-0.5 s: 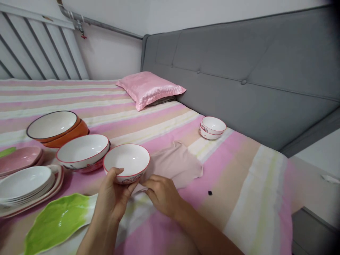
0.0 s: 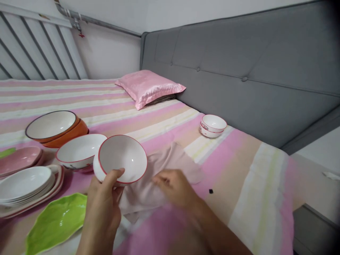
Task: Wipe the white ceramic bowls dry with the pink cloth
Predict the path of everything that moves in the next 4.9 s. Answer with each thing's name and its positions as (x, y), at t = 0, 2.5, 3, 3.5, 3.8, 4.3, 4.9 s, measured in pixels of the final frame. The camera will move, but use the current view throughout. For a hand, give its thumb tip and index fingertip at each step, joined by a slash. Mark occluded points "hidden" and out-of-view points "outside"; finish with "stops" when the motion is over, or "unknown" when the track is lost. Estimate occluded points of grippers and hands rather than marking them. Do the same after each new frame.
small white bowl with red rim and floral print: (121, 161) (157, 160) (154, 165) (156, 162) stops
pale pink cloth: (162, 175) (149, 182) (155, 178) (153, 183) (152, 185) (154, 183) (157, 178)
left hand: (125, 167)/(119, 164) (162, 170)/(154, 159) (153, 164)/(152, 162) (149, 164)/(149, 161) (152, 166)/(151, 157) (149, 165)/(149, 158) (159, 169)/(153, 160)
right hand: (157, 178)/(155, 184) (159, 181)/(149, 179) (151, 202)/(148, 170) (160, 181)/(154, 166) (157, 183)/(154, 183) (149, 202)/(144, 172) (158, 182)/(160, 162)

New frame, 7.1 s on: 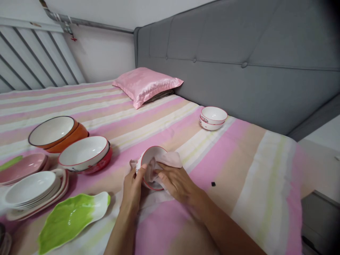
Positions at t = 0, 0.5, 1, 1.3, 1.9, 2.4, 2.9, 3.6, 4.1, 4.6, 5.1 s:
small white bowl with red rim and floral print: hidden (159, 171) (160, 172) (161, 169) (163, 171) (165, 172) (167, 164) (166, 166) (165, 169) (167, 166) (165, 165)
pale pink cloth: (157, 176) (161, 185) (162, 185) (163, 184) (165, 185) (167, 188) (168, 185) (165, 190) stops
right hand: (160, 175)/(151, 177) (174, 162)/(170, 145) (172, 164)/(170, 159) (171, 170)/(171, 159) (175, 159)/(173, 157) (178, 161)/(171, 154) (178, 157)/(176, 159) (181, 157)/(177, 149) (181, 163)/(177, 145) (181, 156)/(182, 146) (182, 160)/(186, 149)

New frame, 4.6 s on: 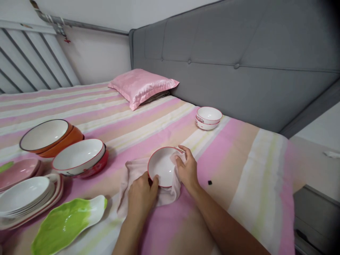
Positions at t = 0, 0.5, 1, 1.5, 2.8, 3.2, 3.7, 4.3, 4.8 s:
left hand: (155, 176)/(153, 182) (154, 175)/(152, 181) (154, 175)/(152, 181) (145, 173)/(146, 164) (151, 173)/(160, 159) (156, 172)/(152, 167) (151, 174)/(148, 162) (142, 174)/(146, 157) (142, 174)/(149, 157)
right hand: (178, 157)/(178, 146) (178, 160)/(182, 150) (178, 164)/(178, 161) (176, 158)/(178, 148) (172, 164)/(163, 154) (180, 159)/(176, 151) (178, 159)/(174, 147) (180, 165)/(169, 151) (174, 163)/(165, 154)

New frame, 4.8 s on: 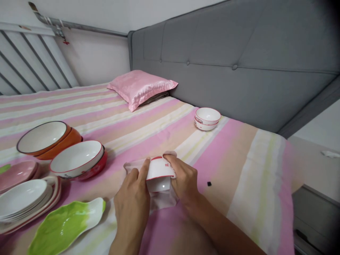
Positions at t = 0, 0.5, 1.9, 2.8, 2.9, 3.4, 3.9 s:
small white bowl with red rim and floral print: (160, 174) (158, 174) (148, 160) (156, 161) (158, 158) (167, 168) (174, 170)
pale pink cloth: (161, 197) (160, 197) hidden (169, 171) (160, 168) (156, 172) (156, 167)
left hand: (140, 176)/(147, 159) (139, 174)/(143, 160) (158, 176)/(162, 176) (157, 170)/(160, 163) (159, 172)/(161, 167) (174, 188)/(170, 193) (174, 188)/(177, 190)

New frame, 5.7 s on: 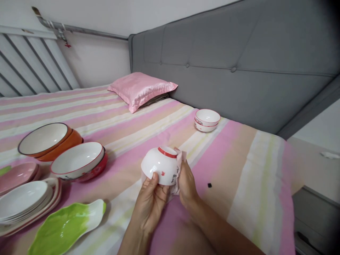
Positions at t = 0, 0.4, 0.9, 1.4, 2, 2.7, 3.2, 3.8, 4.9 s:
small white bowl with red rim and floral print: (160, 166) (155, 165) (160, 169) (168, 181) (167, 183) (167, 184) (163, 186) (158, 184) (178, 167)
pale pink cloth: (176, 175) (170, 174) (160, 174) (158, 174) (168, 167) (171, 161) (161, 166) (159, 169) (167, 184)
left hand: (158, 171)/(154, 156) (161, 172)/(158, 157) (166, 178)/(171, 196) (177, 193)/(167, 212) (167, 184)/(160, 205) (163, 175)/(161, 191) (163, 173)/(160, 188) (157, 171)/(155, 183) (167, 178)/(172, 176)
right hand: (183, 155)/(175, 147) (173, 165)/(172, 148) (169, 174)/(158, 159) (168, 165)/(157, 159) (172, 154)/(164, 161) (185, 150)/(172, 143) (170, 160)/(159, 156) (164, 170)/(155, 156) (188, 146)/(180, 145)

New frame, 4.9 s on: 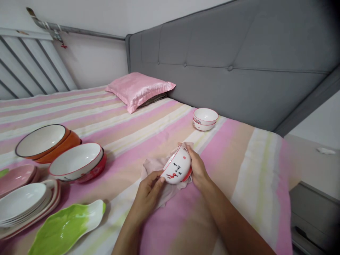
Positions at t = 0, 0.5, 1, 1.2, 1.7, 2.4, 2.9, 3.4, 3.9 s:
small white bowl with red rim and floral print: (177, 166) (163, 168) (162, 169) (162, 169) (159, 167) (161, 168) (163, 169) (170, 165) (168, 167)
pale pink cloth: (166, 183) (160, 174) (160, 179) (162, 186) (158, 177) (157, 175) (159, 176) (162, 176) (164, 176)
left hand: (166, 177)/(171, 175) (155, 171)/(157, 170) (155, 170)/(157, 172) (156, 169)/(158, 175) (152, 168)/(153, 170) (154, 170)/(154, 170) (156, 171)/(156, 171) (159, 179)/(160, 167) (161, 176)/(164, 177)
right hand: (186, 145)/(178, 144) (156, 176)/(149, 159) (162, 168)/(153, 155) (171, 158)/(163, 148) (156, 177)/(151, 158) (155, 177)/(153, 157) (154, 179)/(154, 155) unknown

